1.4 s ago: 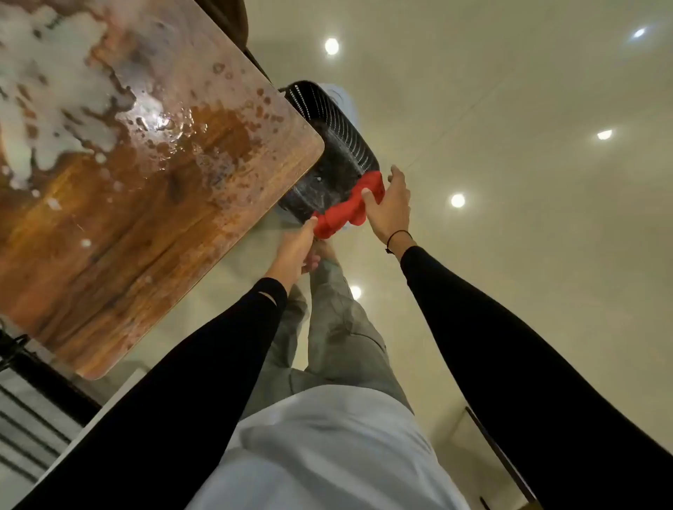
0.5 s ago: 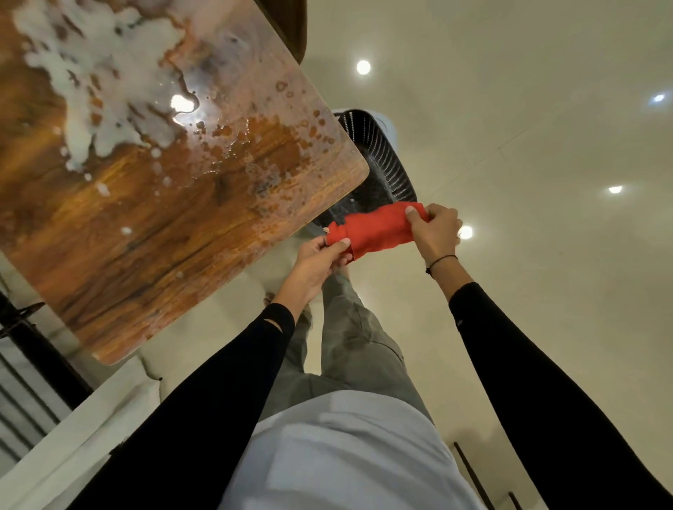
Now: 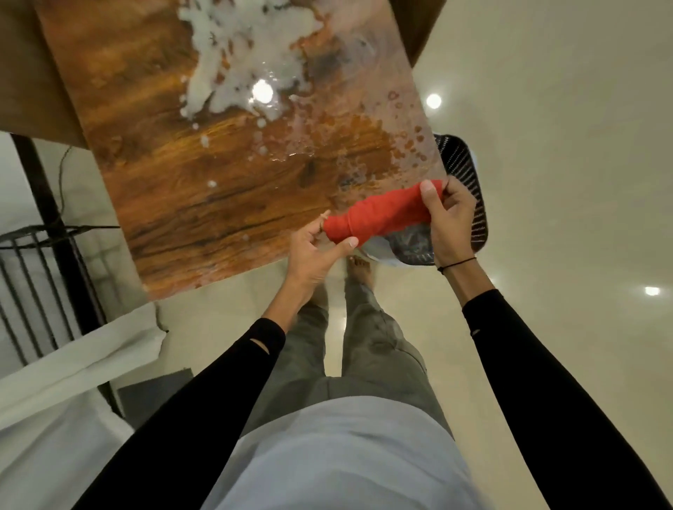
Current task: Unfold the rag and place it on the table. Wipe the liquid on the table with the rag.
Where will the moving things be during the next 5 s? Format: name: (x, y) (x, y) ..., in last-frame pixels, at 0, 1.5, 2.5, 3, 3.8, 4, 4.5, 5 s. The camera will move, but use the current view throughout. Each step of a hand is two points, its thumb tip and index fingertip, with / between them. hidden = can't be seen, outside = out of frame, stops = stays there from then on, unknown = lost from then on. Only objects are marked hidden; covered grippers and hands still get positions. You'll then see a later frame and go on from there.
red rag: (383, 212) (176, 226) (139, 235) (183, 268) (216, 247) (206, 206) (233, 240) (188, 190)
left hand: (357, 243)/(345, 224) (112, 286)/(140, 274) (98, 309)/(144, 278) (89, 291)/(133, 262) (157, 245)/(132, 236) (165, 242)/(132, 237) stops
right hand: (424, 182)/(423, 200) (158, 248)/(175, 202) (158, 241)/(117, 238) (205, 274)/(166, 283) (231, 266)/(201, 254) (223, 220)/(187, 206) (253, 260)/(216, 243) (201, 212)/(170, 179)

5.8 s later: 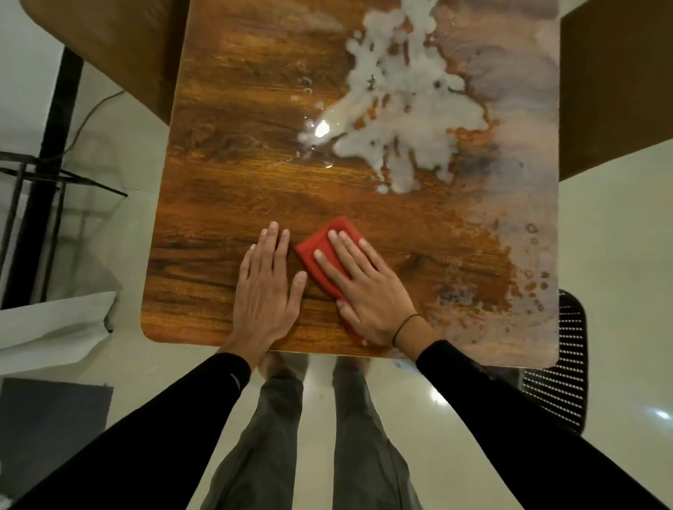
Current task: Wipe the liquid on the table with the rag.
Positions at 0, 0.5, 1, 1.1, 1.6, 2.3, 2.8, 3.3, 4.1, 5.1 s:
red rag: (332, 261) (397, 229) (439, 291) (446, 274) (373, 308) (445, 273) (546, 268) (522, 311) (468, 278) (428, 281)
left hand: (300, 269)/(280, 231) (306, 271)/(283, 230) (304, 268)/(285, 230) (300, 267)/(283, 230) (299, 267)/(284, 230) (405, 281)/(400, 245) (409, 287)/(399, 247) (409, 286)/(398, 247) (406, 285)/(398, 245) (227, 269)/(240, 261)
right hand: (333, 295)/(321, 244) (388, 257)/(391, 206) (432, 318)/(431, 271) (428, 295)/(439, 248) (365, 343)/(356, 296) (424, 295)/(436, 246) (516, 283)/(546, 243) (507, 335)/(513, 289) (457, 305)/(464, 257) (457, 262)/(432, 262)

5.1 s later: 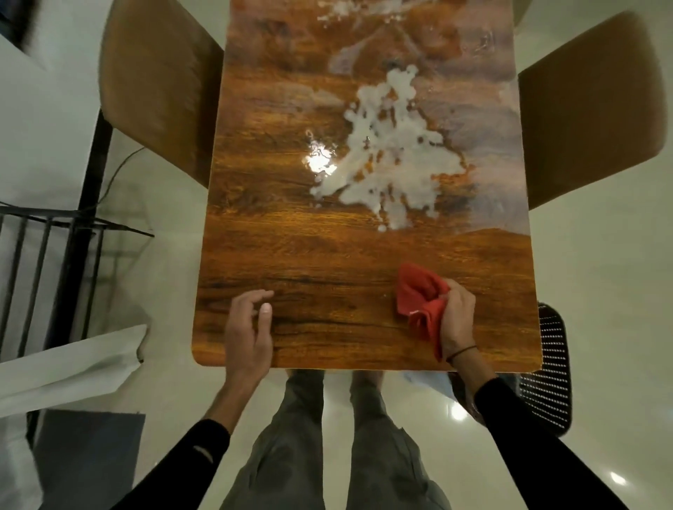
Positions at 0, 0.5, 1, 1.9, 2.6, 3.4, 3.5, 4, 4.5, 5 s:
red rag: (423, 303) (488, 342) (612, 397) (649, 320) (656, 253) (543, 213) (526, 232) (487, 253) (443, 169) (485, 214)
left hand: (264, 304)/(272, 297) (358, 330)/(372, 337) (513, 426)/(531, 433) (604, 340)/(612, 344) (599, 294)/(603, 291) (530, 281)/(527, 270) (517, 292)/(503, 283) (503, 287)/(476, 294) (470, 253)/(442, 259) (469, 256)/(440, 258)
right hand: (445, 286)/(425, 287) (505, 329)/(498, 325) (629, 387)/(622, 383) (642, 293)/outside (655, 236)/(640, 240) (562, 219)/(511, 207) (542, 241)/(501, 231) (505, 282)/(471, 277) (440, 190)/(412, 176) (504, 243)/(472, 243)

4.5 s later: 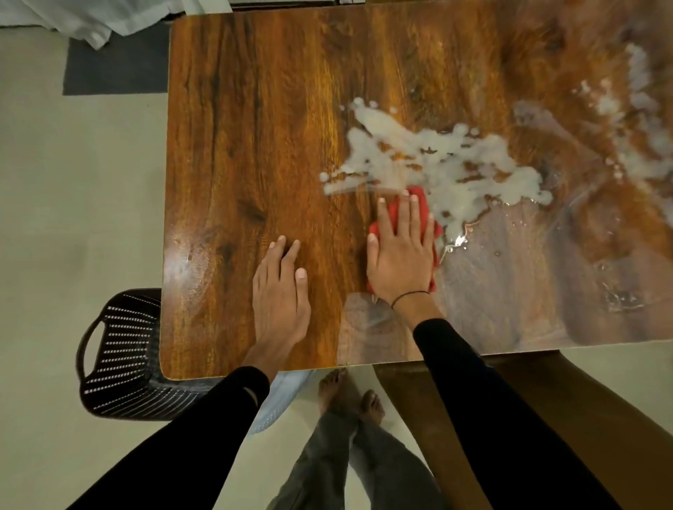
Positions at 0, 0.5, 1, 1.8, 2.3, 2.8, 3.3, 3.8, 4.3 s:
red rag: (406, 236) (354, 295) (386, 253) (373, 262) (443, 246) (457, 305) (413, 284) (450, 220) (575, 238)
left hand: (296, 267)/(292, 244) (291, 264)/(292, 241) (296, 269)/(293, 245) (310, 275)/(295, 244) (308, 274)/(294, 244) (316, 274)/(305, 249) (352, 282)/(327, 258) (358, 283)/(334, 258) (401, 273)/(384, 245)
right hand: (375, 230)/(390, 198) (318, 320)/(313, 276) (356, 266)/(347, 230) (340, 288)/(330, 247) (410, 260)/(404, 223) (426, 330)/(412, 289) (393, 318)/(370, 281) (421, 229)/(420, 193) (594, 221)/(594, 190)

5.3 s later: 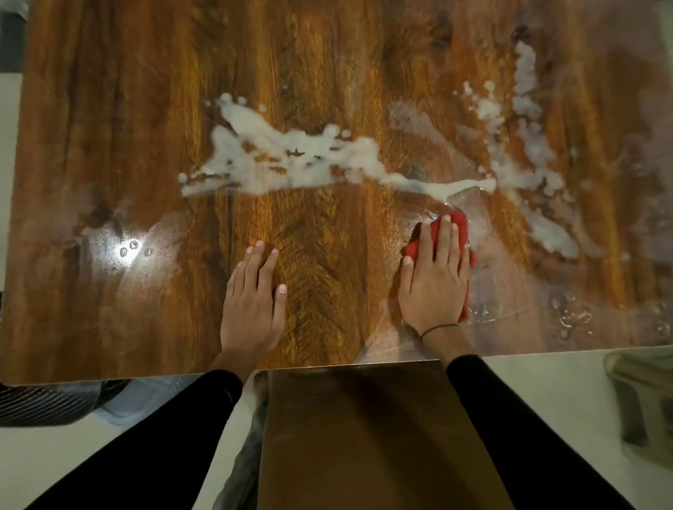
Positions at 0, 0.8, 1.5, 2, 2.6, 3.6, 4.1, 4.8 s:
red rag: (442, 256) (385, 279) (454, 249) (489, 275) (447, 276) (392, 235) (491, 255) (565, 252)
left hand: (278, 282)/(270, 248) (273, 280)/(269, 248) (281, 283)/(269, 251) (364, 288)/(344, 256) (383, 289)/(347, 252) (378, 288)/(340, 252) (380, 288)/(340, 254) (386, 292)/(356, 256)
right hand: (411, 254)/(432, 221) (351, 284)/(363, 244) (417, 246)/(431, 209) (455, 286)/(457, 243) (425, 306)/(404, 267) (368, 263)/(352, 225) (459, 257)/(472, 220) (533, 252)/(551, 217)

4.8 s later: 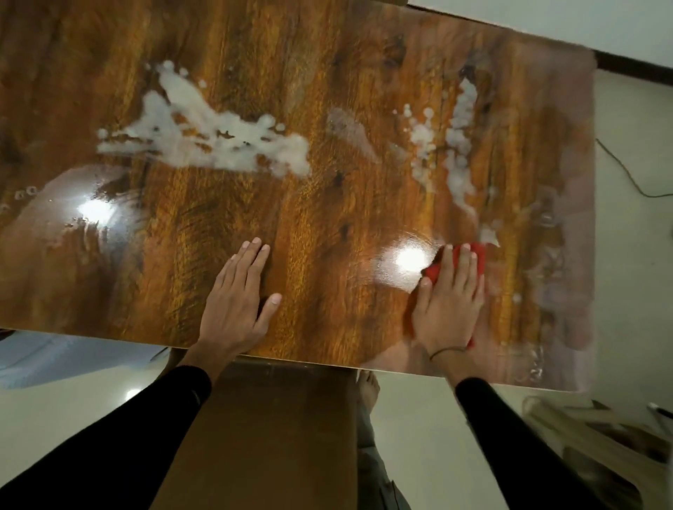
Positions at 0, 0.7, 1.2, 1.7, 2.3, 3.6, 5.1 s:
red rag: (457, 282) (488, 292) (398, 318) (429, 275) (522, 292) (580, 305) (576, 171)
left hand: (278, 287)/(260, 247) (341, 275)/(335, 241) (342, 274)/(336, 240) (348, 279)/(339, 244) (426, 320)/(409, 267) (423, 320)/(409, 266) (519, 268)/(471, 246)
right hand: (429, 276)/(453, 247) (461, 280)/(494, 257) (367, 327)/(381, 285) (397, 275)/(414, 237) (494, 277)/(513, 247) (553, 293)/(568, 262) (556, 193)/(528, 168)

